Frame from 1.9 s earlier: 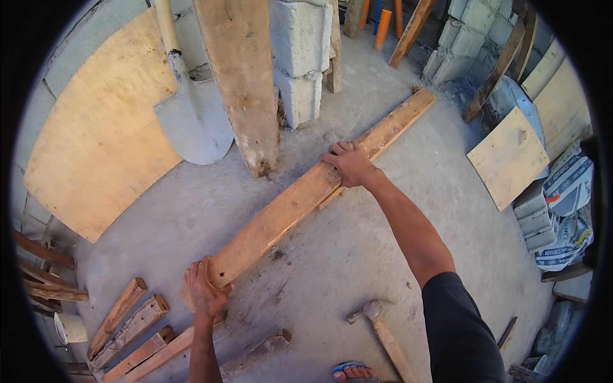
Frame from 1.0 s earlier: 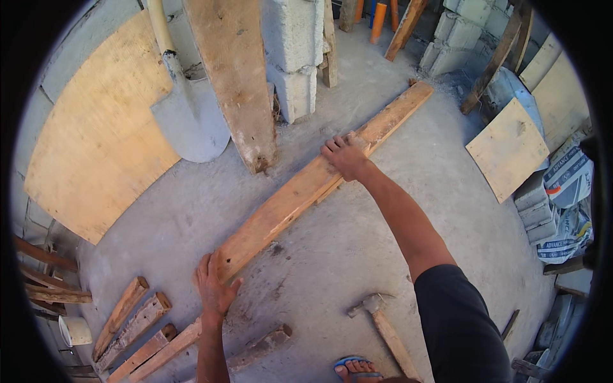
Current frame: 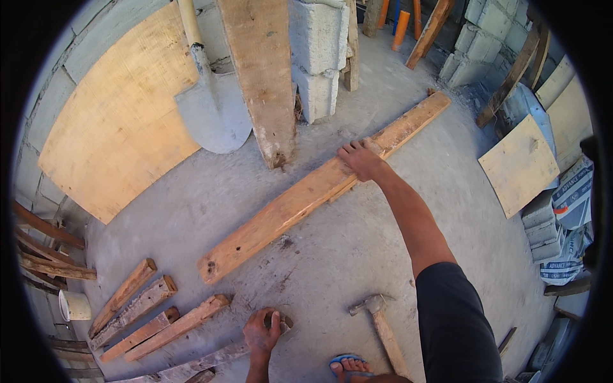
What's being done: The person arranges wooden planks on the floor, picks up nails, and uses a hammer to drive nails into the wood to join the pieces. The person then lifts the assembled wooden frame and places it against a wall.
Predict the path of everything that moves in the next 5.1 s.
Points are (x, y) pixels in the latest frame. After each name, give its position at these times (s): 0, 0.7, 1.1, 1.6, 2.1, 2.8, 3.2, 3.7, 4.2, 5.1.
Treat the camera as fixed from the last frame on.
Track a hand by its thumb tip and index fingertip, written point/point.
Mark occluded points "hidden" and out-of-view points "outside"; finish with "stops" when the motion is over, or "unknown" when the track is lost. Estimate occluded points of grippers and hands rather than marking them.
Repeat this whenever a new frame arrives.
wide light-brown plank with nail holes: (285, 212) (283, 214) (283, 219) (310, 208) (269, 222) (259, 218) (257, 215) (255, 228) (250, 231) (255, 233)
left hand: (276, 315)/(271, 313) (333, 204)/(319, 166) (334, 201)/(320, 169) (339, 199)/(328, 166) (309, 238)/(310, 197) (313, 209)/(311, 186) (315, 215)/(310, 188) (303, 236)/(299, 200) (300, 242)/(288, 210) (295, 243)/(305, 205)
right hand: (361, 174)/(342, 154) (357, 178)/(340, 157) (356, 169)/(345, 138) (378, 129)/(384, 136) (376, 175)/(385, 180) (369, 210)/(354, 179) (369, 211)/(351, 182) (363, 222)/(347, 190) stops

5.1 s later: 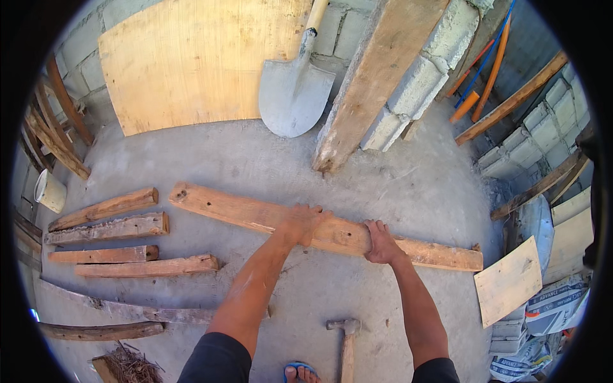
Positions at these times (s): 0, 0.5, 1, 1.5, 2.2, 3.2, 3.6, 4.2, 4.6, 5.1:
wide light-brown plank with nail holes: (271, 218) (270, 218) (271, 216) (275, 215) (282, 211) (294, 198) (291, 203) (288, 211) (263, 218) (263, 218)
left hand: (303, 244)/(328, 215) (304, 244)/(327, 215) (306, 244)/(329, 215) (317, 246)/(338, 215) (324, 251)/(331, 224) outside outside outside outside (136, 366)/(130, 358)
right hand: (368, 254)/(365, 222) (367, 254)/(365, 223) (368, 253)/(365, 222) (368, 252)/(367, 220) (373, 248)/(371, 217) (379, 239)/(374, 209) (379, 244)/(376, 208) (366, 254)/(363, 213) outside (251, 363)/(212, 351)

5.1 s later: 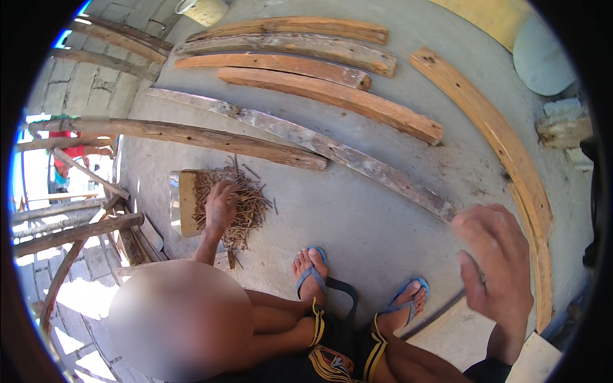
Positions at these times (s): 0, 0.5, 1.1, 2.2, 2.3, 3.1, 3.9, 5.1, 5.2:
reddish-brown plank with dark knot: (337, 96) (337, 96) (337, 96) (337, 96) (337, 96) (365, 124) (397, 143) (408, 159) (408, 158)
left hand: (240, 194)/(239, 183) (237, 188)/(237, 183) (253, 183)/(254, 179) (253, 200)/(249, 196) (254, 201)/(250, 197) (267, 216)/(264, 210) (273, 217)/(271, 209) (268, 208)/(266, 201) (274, 210)/(272, 204)
right hand: (468, 269)/(463, 236) (453, 313)/(471, 300) (449, 306)/(464, 292) (472, 230)/(484, 198) (468, 218)/(478, 183) (478, 199)/(482, 181) (419, 121)/(415, 92) (435, 192)/(446, 170) (437, 193)/(446, 170)

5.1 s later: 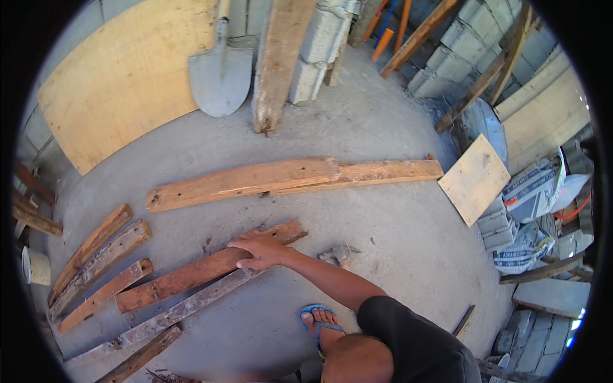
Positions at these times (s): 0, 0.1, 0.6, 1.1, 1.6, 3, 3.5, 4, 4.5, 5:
long gray weathered wood strip: (168, 319) (168, 319) (168, 319) (168, 319) (168, 319) (123, 335) (106, 350) (90, 359) stops
reddish-brown plank with dark knot: (211, 267) (210, 267) (194, 275) (162, 297) (178, 316) (239, 242) stops
orange plank with white marks: (102, 295) (102, 295) (102, 295) (102, 295) (102, 295) (102, 295) (102, 295) (101, 297) (109, 312) (112, 314)
left hand: (197, 380)/(192, 377) (200, 377)/(196, 375) (227, 369)/(223, 365) (206, 355)/(207, 340) (143, 329)/(164, 308) (180, 321)/(176, 294) (152, 337)/(149, 318) (138, 289)/(123, 268) (146, 305)/(133, 278) (146, 311)/(141, 288)
right hand: (240, 265)/(232, 245) (241, 264)/(231, 246) (279, 251)/(255, 230) (299, 266)/(255, 210) (272, 324)/(217, 282) (376, 207)/(376, 205) (364, 220)/(370, 210) (357, 229)/(364, 214) (354, 231)/(363, 217) (353, 231)/(361, 219)

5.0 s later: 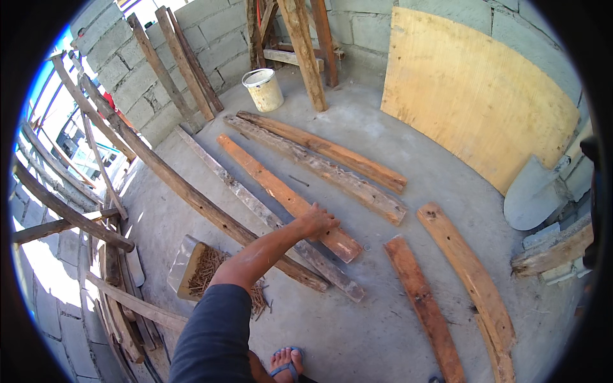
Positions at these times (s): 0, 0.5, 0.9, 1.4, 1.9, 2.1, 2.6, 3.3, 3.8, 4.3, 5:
reddish-brown plank with dark knot: (426, 304) (426, 304) (426, 304) (426, 304) (426, 304) (426, 304) (426, 304) (427, 313) outside outside outside
orange plank with white marks: (285, 196) (300, 221) (310, 257) (318, 289) (325, 285) (331, 291) (404, 309) (388, 294) (420, 322) (430, 314) (427, 317)
left hand: (313, 237)/(333, 225) (337, 281)/(365, 269) (357, 353)/(387, 332) (278, 234)/(302, 238) (266, 214)/(291, 219) (279, 212)/(299, 223) (399, 320)/(404, 315) (348, 246)/(354, 251) (376, 263)/(379, 269) (415, 285)/(412, 287) (412, 334)/(430, 304)
right hand: outside (457, 382)/(472, 381) (395, 374)/(404, 348) outside/(395, 344) outside/(407, 323) outside/(405, 343) outside (441, 377)/(472, 358) outside outside outside

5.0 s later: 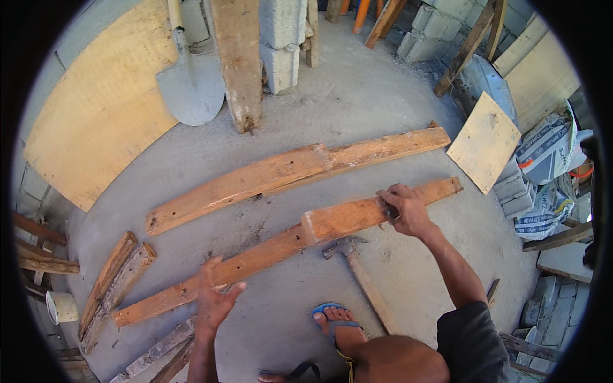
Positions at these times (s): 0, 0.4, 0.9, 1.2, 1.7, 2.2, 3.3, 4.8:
reddish-brown plank with dark knot: (381, 209) (350, 220) (335, 215) (340, 216) (375, 231) (364, 267) (331, 216) (336, 214)
orange plank with white marks: (220, 274) (207, 282) stops
left hand: (243, 286)/(218, 260) (285, 269)/(272, 227) (279, 270)/(267, 237) (275, 269)/(266, 235) (350, 294)/(338, 256) (353, 349)/(338, 304) (266, 271)/(257, 246) (255, 273)/(244, 249)
right hand: (390, 212)/(379, 194) (372, 229)/(359, 196) (379, 200)/(360, 186) (380, 206)/(362, 186) (387, 243)/(382, 230) (418, 246)/(383, 238) (337, 226)/(320, 214) (328, 234)/(314, 220)

